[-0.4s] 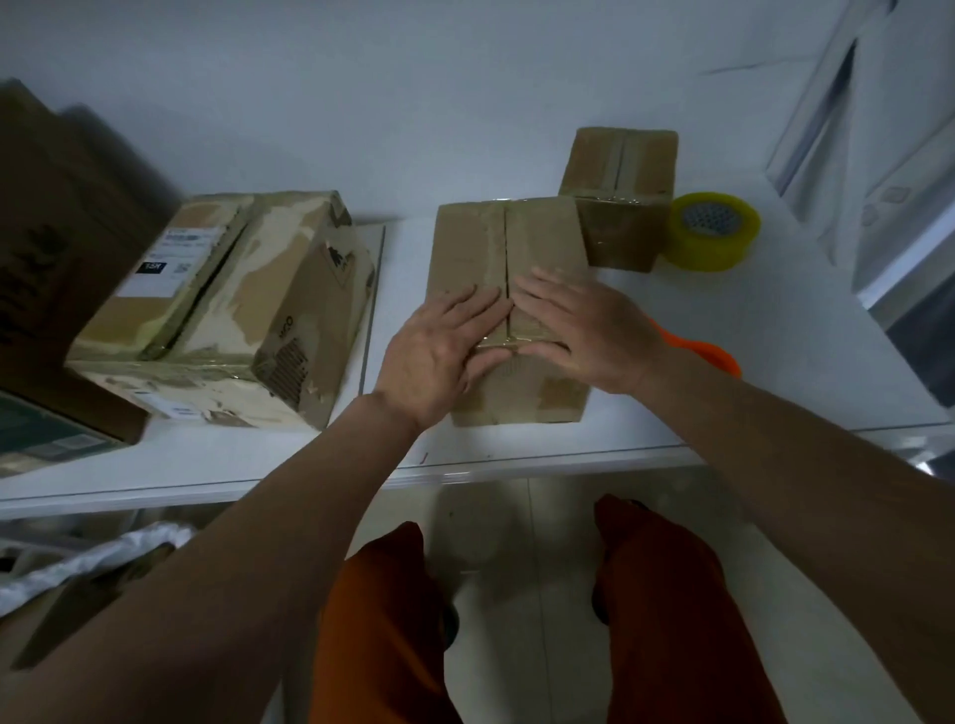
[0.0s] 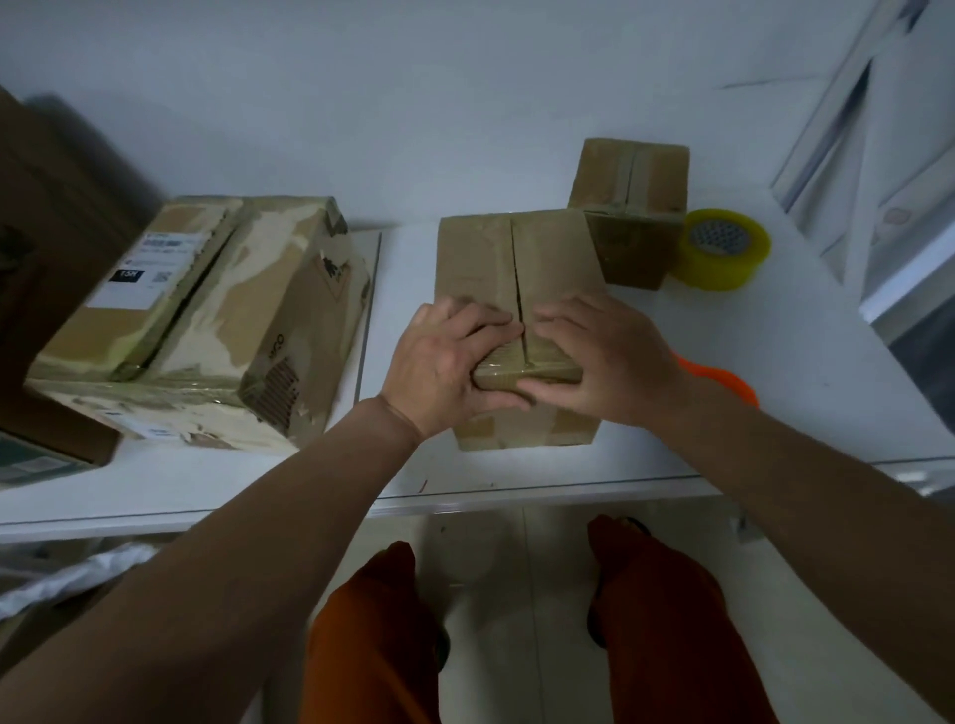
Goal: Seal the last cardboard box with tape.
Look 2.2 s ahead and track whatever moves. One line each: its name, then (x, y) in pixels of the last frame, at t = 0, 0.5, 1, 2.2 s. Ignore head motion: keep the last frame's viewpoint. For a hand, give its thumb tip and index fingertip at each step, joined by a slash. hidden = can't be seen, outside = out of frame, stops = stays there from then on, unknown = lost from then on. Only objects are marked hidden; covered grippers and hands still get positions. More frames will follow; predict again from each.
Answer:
plain brown medium cardboard box: (521, 321) (512, 318) (517, 315) (347, 264)
left hand: (534, 397)/(515, 322) (504, 331)/(505, 320) (472, 327)/(417, 295) (280, 285)/(262, 270)
right hand: (518, 374)/(538, 322) (544, 334)/(547, 298) (605, 319)/(612, 305) (396, 261)/(422, 244)

